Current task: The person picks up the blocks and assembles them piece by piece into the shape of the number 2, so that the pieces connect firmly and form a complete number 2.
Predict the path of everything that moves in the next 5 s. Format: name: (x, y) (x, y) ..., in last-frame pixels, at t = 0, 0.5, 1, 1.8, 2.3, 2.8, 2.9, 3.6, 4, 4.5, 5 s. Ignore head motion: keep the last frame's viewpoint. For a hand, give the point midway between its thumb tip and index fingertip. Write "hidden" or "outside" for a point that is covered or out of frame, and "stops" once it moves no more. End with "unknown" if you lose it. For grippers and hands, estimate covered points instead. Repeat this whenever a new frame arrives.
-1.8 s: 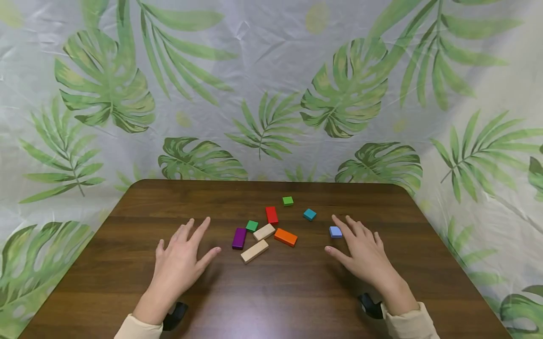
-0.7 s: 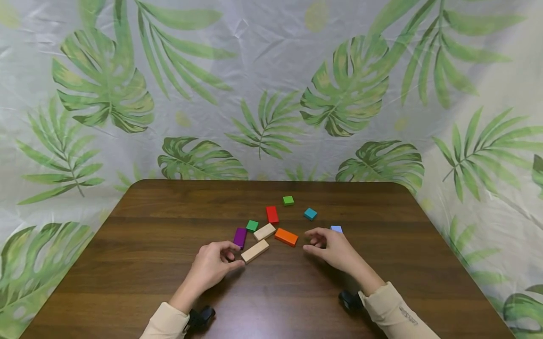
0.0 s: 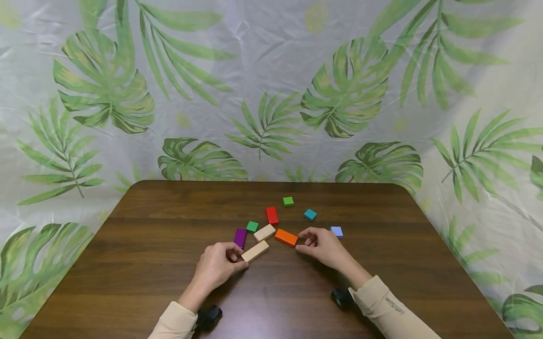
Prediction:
long natural wood block: (255, 250) (255, 251) (255, 251) (255, 254) (255, 261) stops
orange block: (286, 237) (286, 238) (286, 237) (286, 238) (286, 239) (287, 239) (287, 240) (293, 254) (291, 259) (285, 263) (283, 263)
right hand: (301, 242) (299, 241) (299, 240) (298, 241) (299, 241) (300, 241) (300, 242) (306, 253) (304, 258) (299, 262) (298, 263)

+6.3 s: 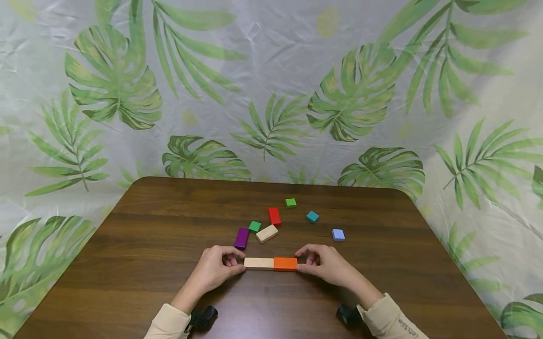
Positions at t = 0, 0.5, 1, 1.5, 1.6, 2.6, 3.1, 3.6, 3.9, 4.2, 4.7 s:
purple block: (242, 238) (242, 238) (242, 238) (242, 239) (241, 239) (243, 240) (250, 240) (256, 241) (255, 244) stops
right hand: (300, 260) (290, 242) (260, 231) (247, 233) (247, 233) (250, 234) (257, 235) (263, 237) (262, 240) (261, 241) (259, 243)

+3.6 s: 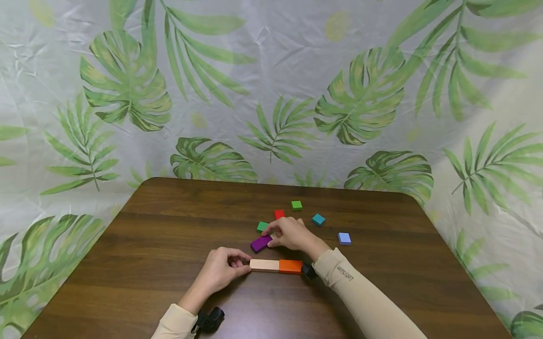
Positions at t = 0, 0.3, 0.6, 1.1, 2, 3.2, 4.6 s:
right hand: (268, 239) (268, 242) (267, 243) (265, 245) (264, 246) (289, 231) (290, 229)

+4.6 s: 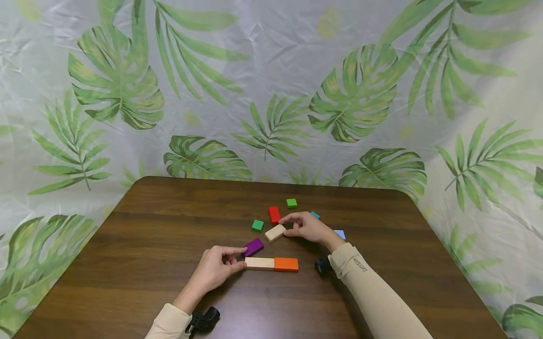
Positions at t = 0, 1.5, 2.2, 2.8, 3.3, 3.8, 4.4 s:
right hand: (285, 227) (282, 231) (280, 232) (280, 232) (279, 232) (281, 230) (302, 215)

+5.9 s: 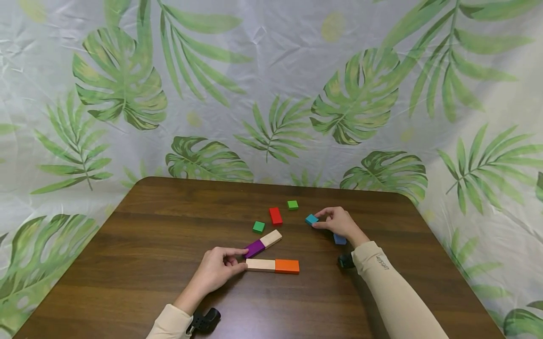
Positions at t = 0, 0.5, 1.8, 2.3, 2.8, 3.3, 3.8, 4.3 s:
teal square block: (311, 219) (304, 221) (282, 226) stops
right hand: (316, 220) (309, 222) (288, 227) (287, 227) (287, 227) (288, 227) (296, 223) (313, 222)

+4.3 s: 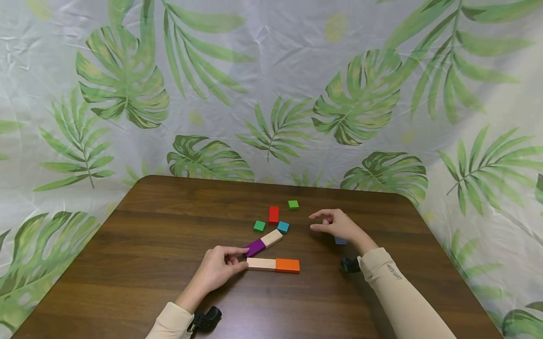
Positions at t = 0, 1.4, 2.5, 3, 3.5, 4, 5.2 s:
light blue square block: (340, 240) (341, 239) (341, 237) (340, 236) (341, 235) (332, 227) (297, 216)
right hand: (313, 222) (346, 238) (347, 238) (347, 238) (346, 237) (337, 229) (303, 216)

